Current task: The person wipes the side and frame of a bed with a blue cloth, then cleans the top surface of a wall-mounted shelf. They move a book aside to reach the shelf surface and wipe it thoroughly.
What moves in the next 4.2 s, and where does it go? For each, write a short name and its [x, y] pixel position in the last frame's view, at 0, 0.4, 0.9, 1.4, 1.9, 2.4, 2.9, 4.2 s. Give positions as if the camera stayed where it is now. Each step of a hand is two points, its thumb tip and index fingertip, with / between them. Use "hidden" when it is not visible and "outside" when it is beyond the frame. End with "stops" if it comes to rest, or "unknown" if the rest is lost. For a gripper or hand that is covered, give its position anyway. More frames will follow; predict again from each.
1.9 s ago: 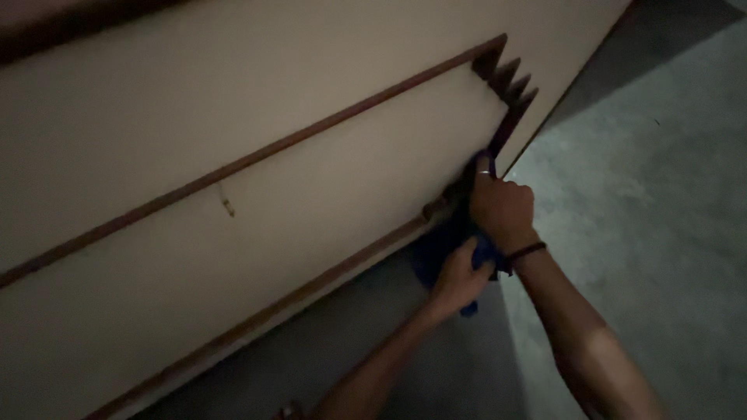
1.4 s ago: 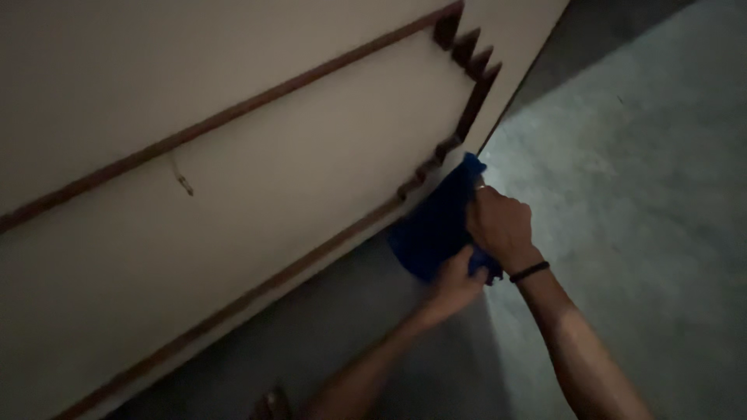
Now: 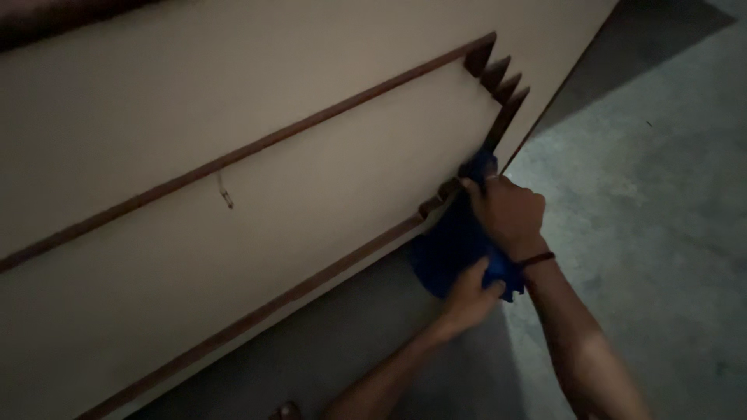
blue cloth: [455, 243] [457, 241] [463, 242] [458, 239] [458, 234] [515, 196] [524, 207] [544, 208]
left hand: [502, 281]/[501, 265] [491, 286]/[492, 269] [487, 282]/[481, 265] [490, 281]/[489, 271] [489, 279]/[488, 265] [507, 263]/[511, 245] [521, 276]/[526, 267] [534, 285]/[538, 277]
right hand: [465, 187]/[492, 194] [470, 182]/[492, 186] [464, 197]/[467, 180] [467, 178]/[488, 169] [475, 181]/[481, 160] [549, 139]/[540, 126] [538, 170]/[544, 151] [571, 131]/[574, 118]

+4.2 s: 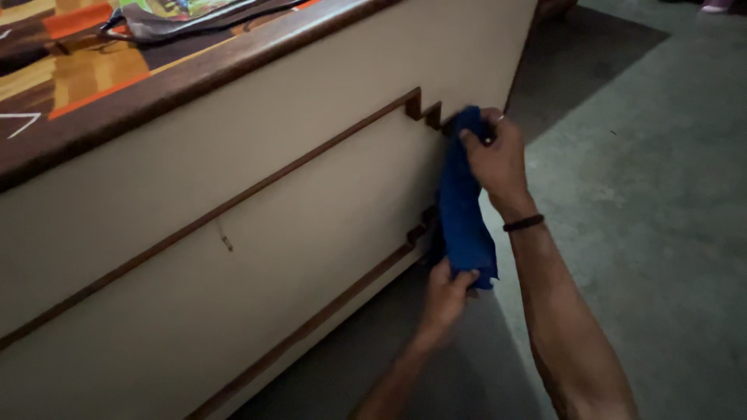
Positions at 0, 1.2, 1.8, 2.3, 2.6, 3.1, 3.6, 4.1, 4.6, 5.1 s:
blue cloth: [463, 204] [462, 213] [460, 211] [456, 214] [450, 214] [455, 227] [430, 267] [433, 255] [474, 94] [481, 152]
left hand: [473, 271]/[477, 264] [477, 274]/[477, 264] [481, 276]/[485, 274] [481, 276]/[481, 273] [483, 275]/[485, 272] [481, 274]/[485, 273] [411, 250]/[417, 252] [396, 232]/[414, 223] [429, 243]/[424, 226] [462, 3]/outside
right hand: [463, 140]/[465, 130] [468, 130]/[462, 120] [465, 121]/[462, 107] [444, 118]/[441, 112] [447, 120]/[440, 107] [448, 133]/[446, 113] [442, 229]/[449, 207] [443, 256]/[417, 273] [442, 152]/[458, 114] [462, 169]/[481, 134]

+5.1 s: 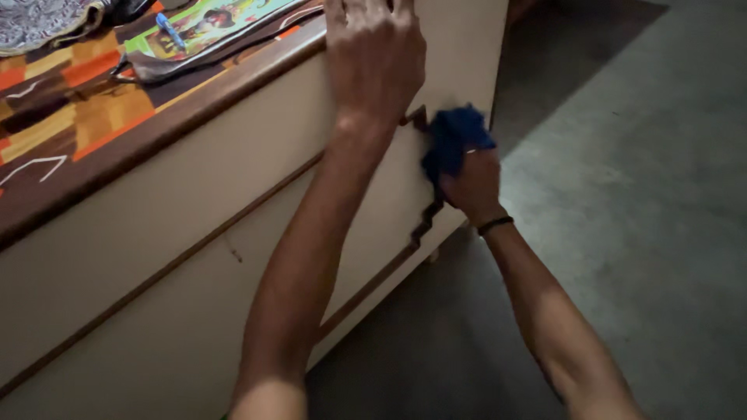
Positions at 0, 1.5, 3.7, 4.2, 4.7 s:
blue cloth: [454, 138] [474, 75] [369, 294] [398, 239] [359, 340]
left hand: [412, 4]/outside [398, 12]/[348, 25] [375, 40]/[351, 50] [353, 44]/[346, 65] [361, 26]/[334, 4]
right hand: [438, 155]/[452, 121] [488, 15]/outside [379, 263]/[367, 262] [391, 229]/[390, 226] [347, 300]/[344, 289]

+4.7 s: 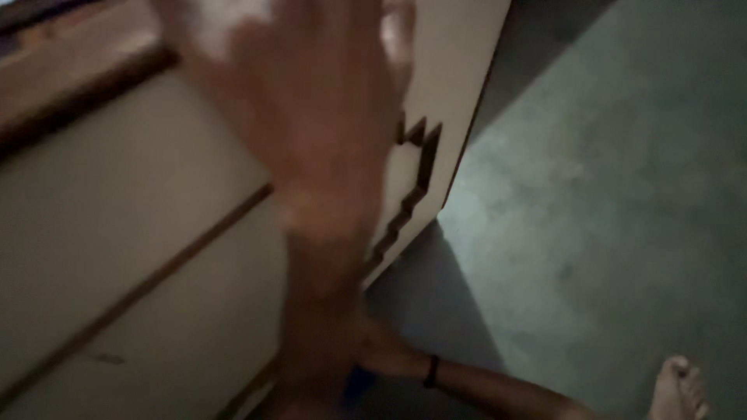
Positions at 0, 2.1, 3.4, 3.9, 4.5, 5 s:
blue cloth: [358, 383] [570, 1] outside [553, 46] outside outside
right hand: [340, 336]/[334, 315] [517, 75]/[537, 16] outside outside outside outside

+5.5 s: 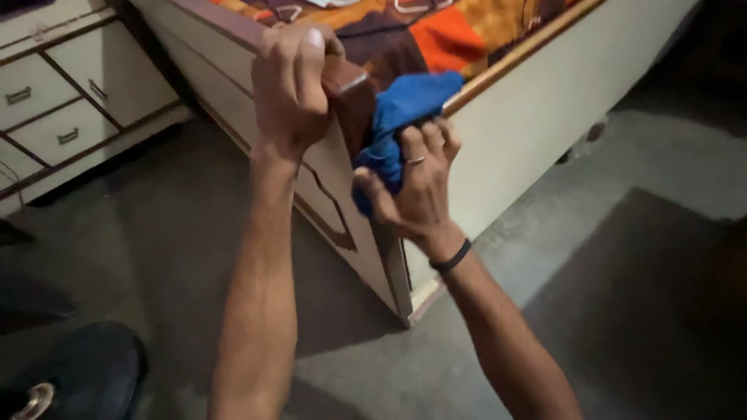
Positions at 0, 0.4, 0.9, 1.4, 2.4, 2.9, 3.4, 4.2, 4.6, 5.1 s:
blue cloth: [399, 123] [486, 130] [404, 202] [466, 216] [425, 145] [422, 136] [406, 117] [436, 148] [434, 142] [402, 257]
left hand: [319, 37]/[335, 54] [311, 31]/[331, 61] [328, 35]/[337, 56] [321, 23]/[336, 51] [307, 28]/[324, 57] [309, 37]/[321, 60] [305, 35]/[325, 42] [297, 35]/[311, 58] [286, 33]/[313, 40] [293, 31]/[314, 30]
right hand: [360, 168]/[395, 132] [483, 155]/[488, 130] [367, 215]/[372, 202] [495, 159]/[502, 158] [432, 108]/[445, 97] [436, 125]/[451, 95] [426, 115]/[426, 69] [439, 109]/[453, 79] [452, 102]/[475, 67] [403, 261]/[407, 228]

